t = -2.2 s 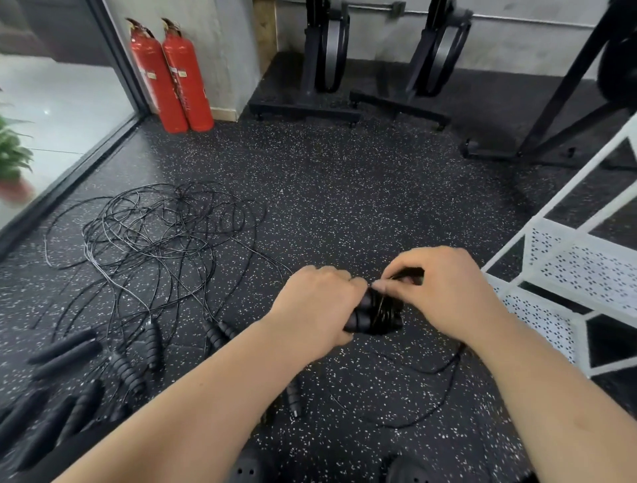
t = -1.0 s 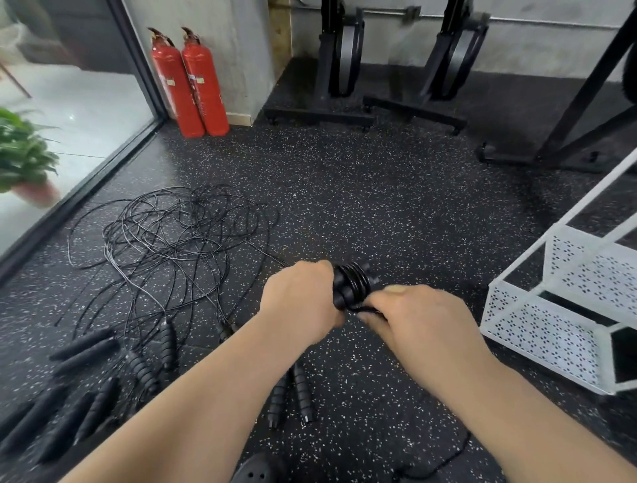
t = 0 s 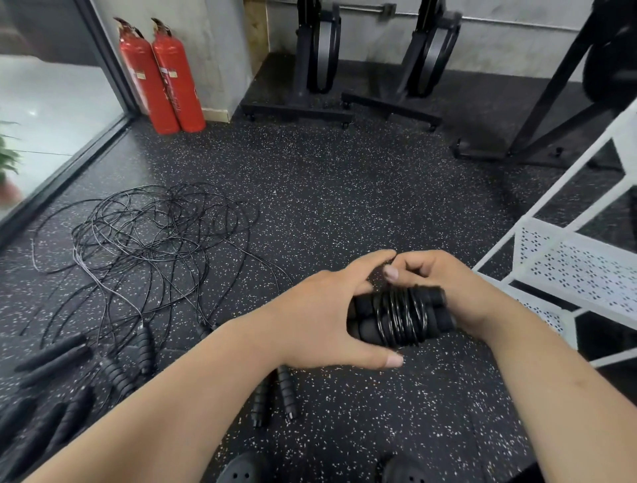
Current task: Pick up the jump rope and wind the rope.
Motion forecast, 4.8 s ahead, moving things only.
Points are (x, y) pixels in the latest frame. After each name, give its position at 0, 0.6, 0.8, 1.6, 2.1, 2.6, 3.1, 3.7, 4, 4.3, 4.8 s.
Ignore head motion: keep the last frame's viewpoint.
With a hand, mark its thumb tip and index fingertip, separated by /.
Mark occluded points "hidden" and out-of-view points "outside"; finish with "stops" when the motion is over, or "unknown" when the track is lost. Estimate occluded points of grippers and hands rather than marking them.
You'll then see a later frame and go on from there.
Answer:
black jump rope with foam handles: (400, 317) (311, 241) (316, 253) (378, 349) (399, 320) (329, 253) (337, 289) (388, 345) (384, 252) (317, 256) (380, 340)
left hand: (397, 360)/(395, 246) (326, 276)/(301, 255) (316, 286)/(299, 267) (354, 381)/(364, 295) (372, 357)/(393, 246) (335, 297)/(318, 249) (326, 327)/(316, 300) (350, 370)/(391, 276) (374, 308)/(372, 218) (314, 289)/(299, 255) (353, 370)/(366, 296)
right hand: (382, 271)/(393, 291) (354, 281)/(353, 286) (341, 288)/(348, 288) (360, 325)/(371, 313) (380, 283)/(383, 294) (345, 302)/(347, 314) (341, 303)/(345, 298) (370, 310)/(387, 309) (387, 268)/(385, 287) (336, 312)/(345, 324) (356, 320)/(367, 310)

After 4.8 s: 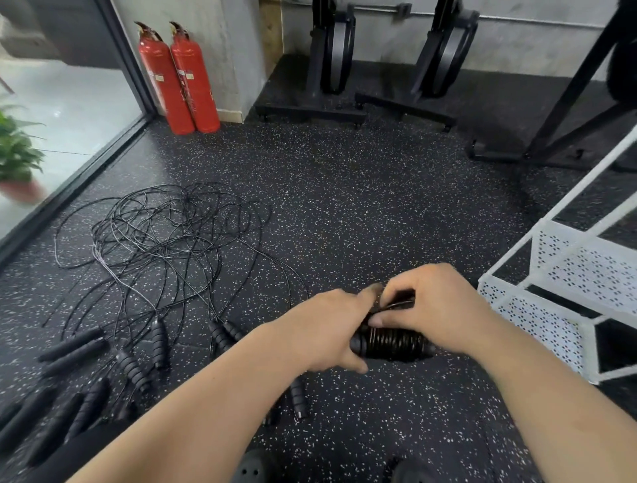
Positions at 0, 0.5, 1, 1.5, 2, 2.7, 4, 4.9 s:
black jump rope with foam handles: (392, 342) (386, 300) (354, 262) (363, 274) (366, 264) (366, 257) (371, 263) (362, 271)
left hand: (365, 371)/(379, 296) (376, 320)/(360, 248) (360, 233)/(362, 241) (370, 217)/(382, 251) (369, 223)/(388, 238) (362, 234)/(369, 230) (372, 248)/(376, 240) (369, 238)/(376, 242)
right hand: (368, 321)/(380, 311) (378, 280)/(391, 275) (358, 266)/(364, 263) (360, 257)/(365, 249) (407, 224)/(405, 217) (381, 237)/(378, 226) (383, 245)/(392, 226) (390, 217)/(383, 219)

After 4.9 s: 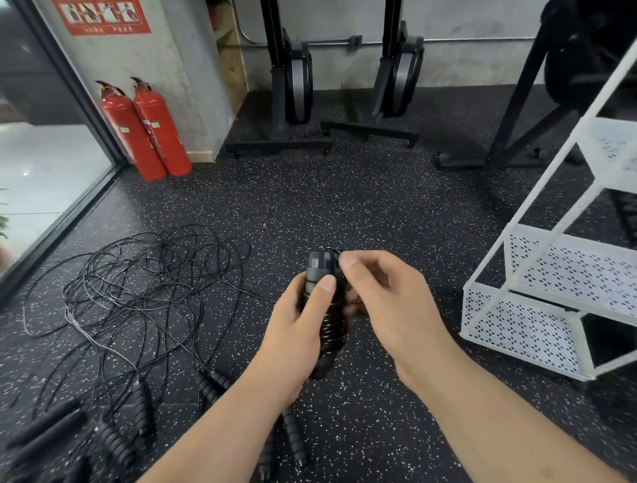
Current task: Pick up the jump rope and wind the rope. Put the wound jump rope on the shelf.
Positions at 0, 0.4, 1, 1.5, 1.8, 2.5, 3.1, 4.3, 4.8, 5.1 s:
black jump rope with foam handles: (329, 314) (331, 303) (313, 307) (331, 301) (353, 306) (495, 353) outside outside outside outside
left hand: (331, 279)/(341, 280) (341, 290)/(344, 280) (303, 265)/(332, 280) (315, 257)/(349, 274) (360, 285)/(343, 258) (476, 302)/(470, 297) outside outside outside outside
right hand: (348, 256)/(343, 257) (342, 278)/(344, 266) (329, 290)/(326, 282) (357, 271)/(352, 272) (370, 254)/(340, 265) (554, 269)/(471, 301) unknown

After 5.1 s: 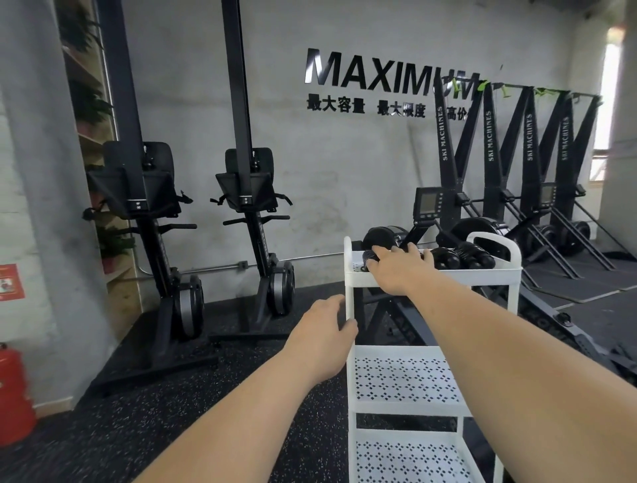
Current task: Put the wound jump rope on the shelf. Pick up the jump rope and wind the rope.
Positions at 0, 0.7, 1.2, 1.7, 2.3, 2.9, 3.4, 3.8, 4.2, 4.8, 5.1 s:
left hand: (353, 315)/(344, 290) (263, 392)/(253, 345) outside outside outside outside outside outside outside outside outside
right hand: (377, 262)/(379, 247) (262, 330)/(278, 308) outside outside outside outside outside outside outside outside outside

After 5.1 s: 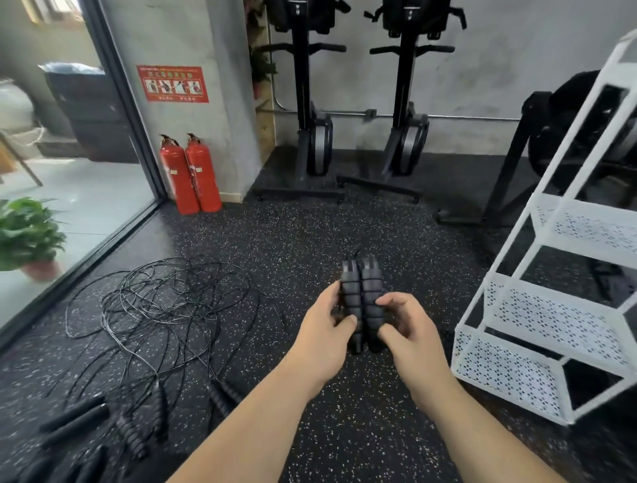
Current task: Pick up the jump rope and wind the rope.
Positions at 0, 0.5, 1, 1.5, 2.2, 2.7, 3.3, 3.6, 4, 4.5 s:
black jump rope with ribbed handles: (362, 303) (337, 292) (316, 296) (320, 335) (315, 329) (256, 280) (295, 314) (249, 283) (307, 326) (260, 292)
left hand: (346, 318)/(358, 282) (324, 308)/(334, 275) (329, 297)/(316, 286) (334, 354)/(321, 334) (308, 342)/(307, 323) (269, 292)/(265, 286) (315, 310)/(319, 302) (268, 277)/(271, 269) (326, 321)/(335, 314) (277, 285)/(279, 279)
right hand: (385, 334)/(378, 306) (357, 317)/(351, 292) (339, 330)/(332, 298) (338, 348)/(313, 299) (326, 343)/(310, 298) (358, 279)/(352, 291) (328, 316)/(338, 337) (351, 290)/(351, 308) (332, 314)/(335, 330) (350, 299)/(350, 313)

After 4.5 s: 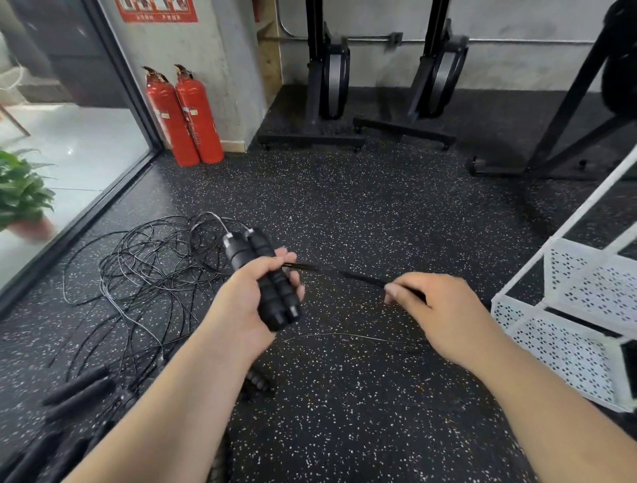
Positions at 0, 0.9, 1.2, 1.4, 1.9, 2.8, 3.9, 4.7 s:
black jump rope with ribbed handles: (265, 279) (326, 312) (298, 293) (280, 284) (278, 282) (342, 318) (331, 292) (318, 293)
left hand: (289, 265)/(291, 254) (350, 301)/(353, 284) (322, 281)/(323, 268) (302, 270)/(306, 257) (302, 267)/(304, 255) (365, 306)/(374, 289) (332, 303)/(337, 260) (348, 257)/(345, 276)
right hand: (391, 286)/(390, 305) (372, 296)/(371, 312) (375, 297)/(371, 314) (392, 283)/(386, 300) (384, 291)/(379, 307) (374, 295)/(370, 310) (406, 299)/(419, 277) (375, 281)/(365, 271)

